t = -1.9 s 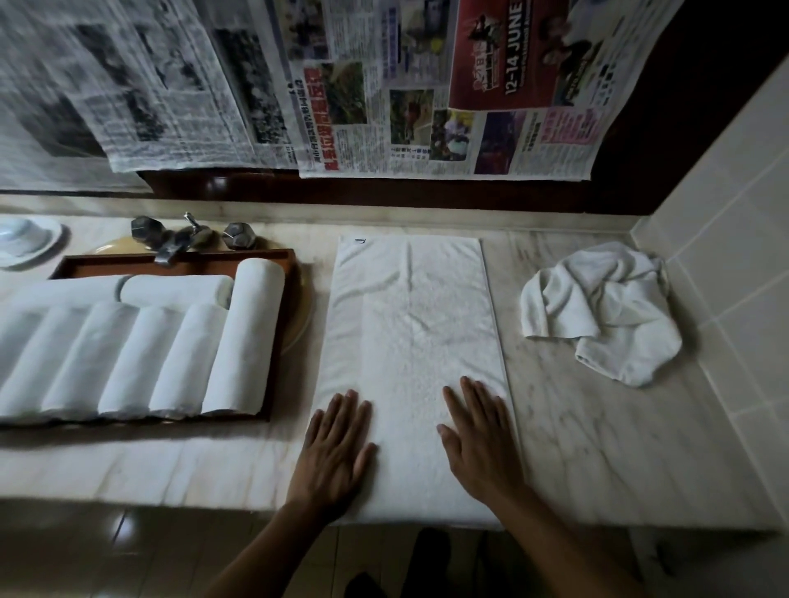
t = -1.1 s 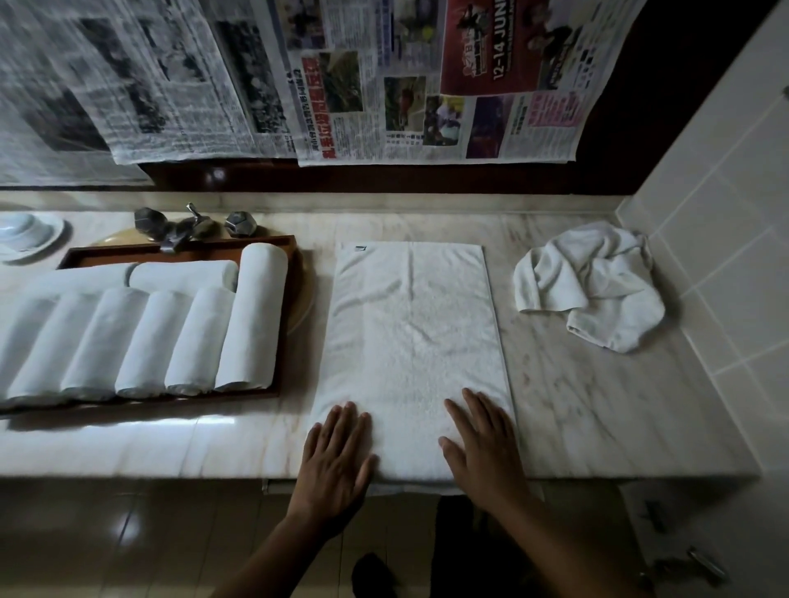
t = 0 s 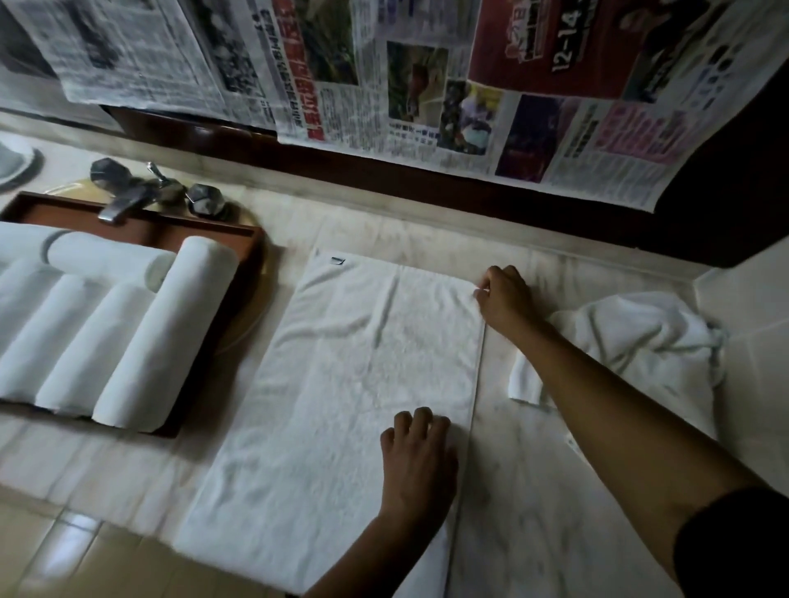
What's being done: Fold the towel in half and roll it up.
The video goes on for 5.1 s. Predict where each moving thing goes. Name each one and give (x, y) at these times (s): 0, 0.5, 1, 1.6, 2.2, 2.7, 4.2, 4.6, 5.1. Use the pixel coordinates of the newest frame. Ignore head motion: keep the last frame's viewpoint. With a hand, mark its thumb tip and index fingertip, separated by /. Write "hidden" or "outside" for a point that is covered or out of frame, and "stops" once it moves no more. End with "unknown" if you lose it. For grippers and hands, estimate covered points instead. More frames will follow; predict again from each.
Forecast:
white hand towel: (351, 419) (368, 420) (352, 414) (326, 385) (332, 384) (331, 385) (319, 388) stops
left hand: (456, 463)/(449, 439) (463, 440)/(459, 441) (324, 401)/(334, 400) (273, 371)/(272, 372) (265, 377)/(257, 383) (276, 379)/(268, 389) (262, 389)/(242, 402) (267, 395)/(252, 406) (267, 427)/(275, 443)
right hand: (478, 293)/(484, 291) (501, 276)/(489, 272) (392, 236)/(395, 237) (336, 251)/(345, 256) (341, 259)/(343, 259) (338, 281)/(331, 268) (331, 297)/(331, 270) (318, 325)/(313, 299) (318, 318)/(315, 292)

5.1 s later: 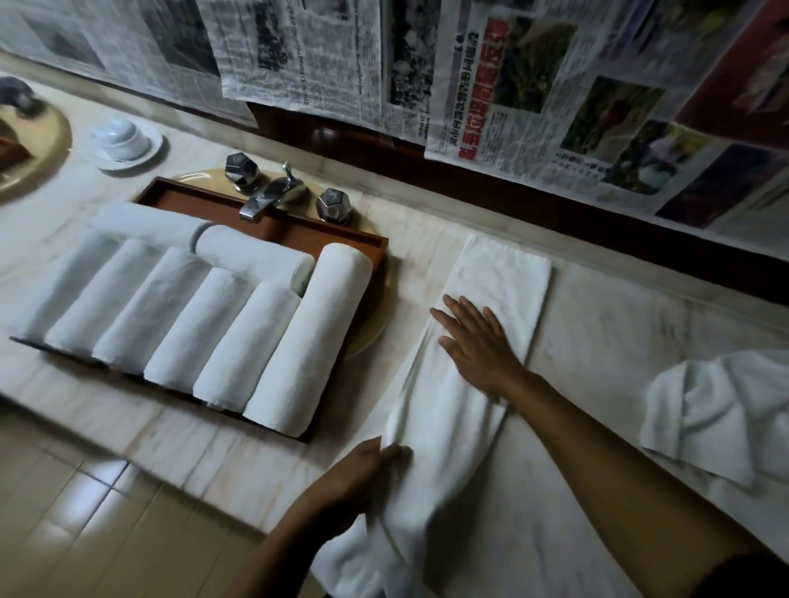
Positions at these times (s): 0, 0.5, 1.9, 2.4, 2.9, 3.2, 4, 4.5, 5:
white hand towel: (448, 413) (436, 414) (437, 403) (442, 397) (435, 400) (431, 402) (450, 401) stops
left hand: (409, 449)/(409, 463) (360, 443)/(349, 466) (337, 483)/(325, 502) (342, 504)/(333, 511) (306, 583)/outside outside (294, 567)/(304, 553) (367, 534)/(375, 500) (448, 472)/(457, 422)
right hand: (445, 338)/(436, 309) (449, 338)/(440, 311) (432, 371)/(423, 346) (400, 440)/(393, 397) (402, 440)/(394, 398) (403, 442)/(395, 400) (403, 466)/(408, 422) (421, 517)/(431, 469) (443, 375)/(441, 341)

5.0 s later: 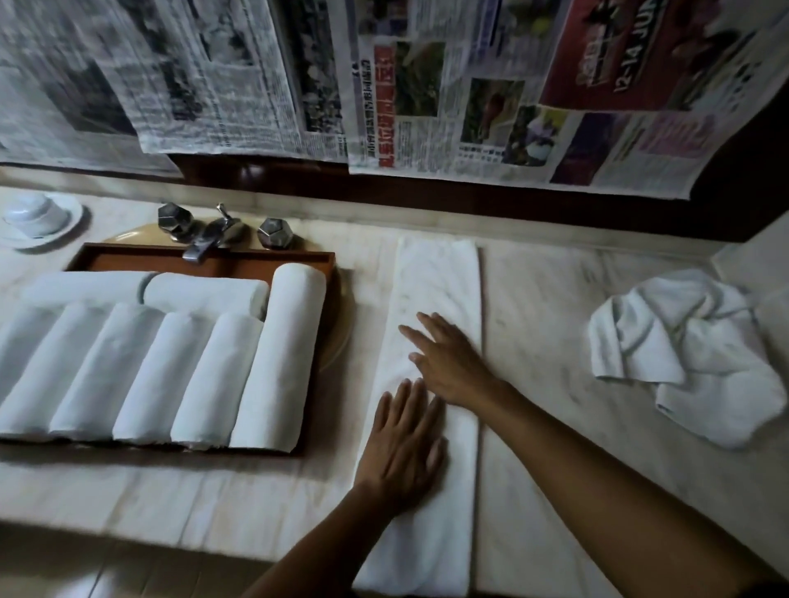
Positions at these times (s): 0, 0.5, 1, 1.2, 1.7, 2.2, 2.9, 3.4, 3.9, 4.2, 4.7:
white hand towel: (428, 401) (428, 401) (428, 401) (428, 375) (428, 376) (430, 375) (433, 374) (430, 369) stops
left hand: (439, 434)/(435, 389) (447, 435)/(439, 387) (446, 432)/(439, 385) (443, 428)/(438, 386) (458, 449)/(451, 401) (460, 444)/(453, 398) (457, 472)/(452, 419) (460, 468)/(453, 414) (457, 467)/(453, 415) (453, 462)/(453, 417) (381, 565)/(406, 523)
right hand: (413, 354)/(404, 326) (408, 268)/(413, 247) (411, 326)/(406, 300) (417, 321)/(411, 293) (406, 358)/(389, 340) (412, 317)/(404, 292) (409, 377)/(388, 353) (414, 277)/(414, 254) (474, 477)/(490, 438) (479, 514)/(492, 467) (439, 573)/(448, 516)

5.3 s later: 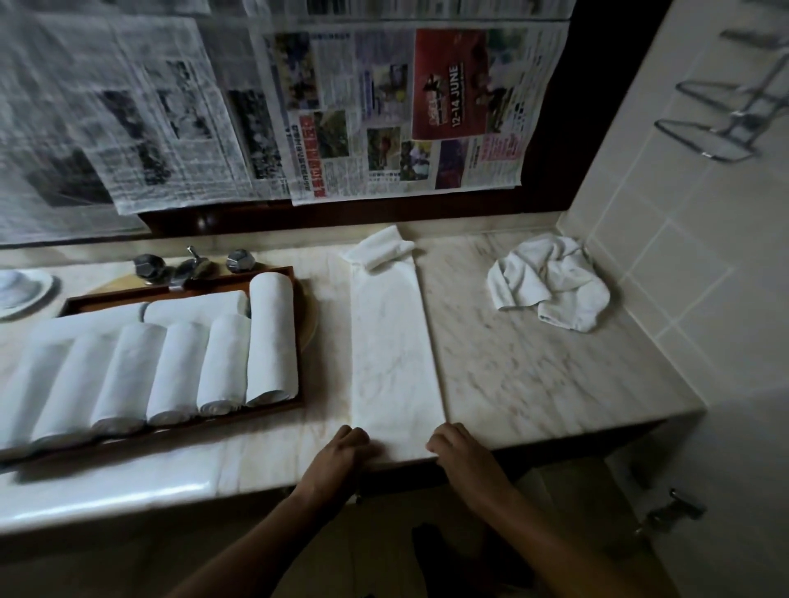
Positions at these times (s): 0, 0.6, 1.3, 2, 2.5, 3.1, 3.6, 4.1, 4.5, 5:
left hand: (370, 474)/(384, 455) (371, 477)/(384, 462) (365, 441)/(372, 439) (369, 473)/(378, 466) (365, 461)/(374, 459) (368, 438)/(374, 434) (367, 430)/(367, 429) (371, 457)/(380, 436) (363, 451)/(377, 431) (369, 427)/(371, 421)
right hand: (449, 466)/(433, 455) (446, 461)/(442, 456) (445, 428)/(443, 430) (451, 443)/(430, 441) (460, 451)/(430, 440) (453, 431)/(438, 433) (447, 424)/(437, 419) (445, 436)/(431, 425) (455, 431)/(432, 418) (449, 430)/(434, 416)

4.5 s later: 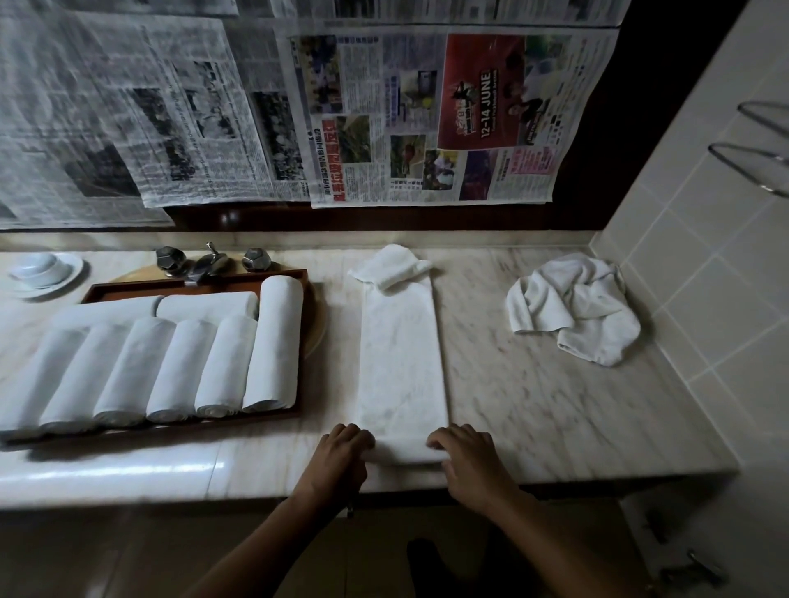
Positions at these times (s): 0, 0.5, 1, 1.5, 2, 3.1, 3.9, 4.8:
left hand: (354, 472)/(370, 453) (362, 448)/(365, 442) (374, 473)/(387, 445) (355, 461)/(377, 440) (364, 470)/(377, 454) (375, 465)/(379, 428) (369, 474)/(374, 452) (369, 436)/(362, 434)
right hand: (451, 463)/(428, 446) (445, 461)/(431, 443) (434, 497)/(409, 445) (433, 455)/(409, 433) (428, 462)/(422, 447) (437, 475)/(411, 431) (434, 471)/(421, 446) (423, 467)/(410, 435)

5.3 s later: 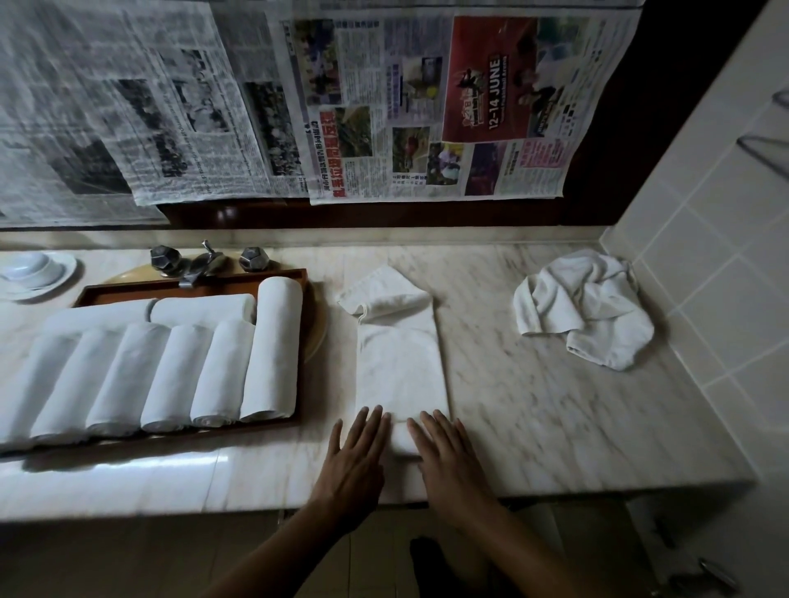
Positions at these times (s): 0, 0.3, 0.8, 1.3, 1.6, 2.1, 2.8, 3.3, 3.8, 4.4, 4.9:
white hand towel: (399, 370) (398, 371) (395, 385) (393, 382) (391, 380) (396, 377) (392, 380) (391, 372) (389, 372) (385, 400) (385, 399)
left hand: (376, 481)/(382, 422) (372, 479)/(380, 432) (370, 485)/(374, 460) (371, 461)/(365, 451) (368, 446)/(361, 432) (397, 455)/(386, 430) (389, 451)/(376, 439) (390, 449)/(378, 435) (388, 449)/(374, 436) (375, 496)/(368, 457) (354, 497)/(354, 456)
right hand: (421, 465)/(412, 423) (431, 465)/(413, 425) (424, 481)/(425, 450) (424, 452)/(424, 436) (420, 466)/(406, 439) (387, 398)/(378, 373) (344, 314)/(343, 293) (393, 293)/(403, 276) (417, 409)/(407, 396) (408, 491)/(401, 457) (416, 465)/(409, 448)

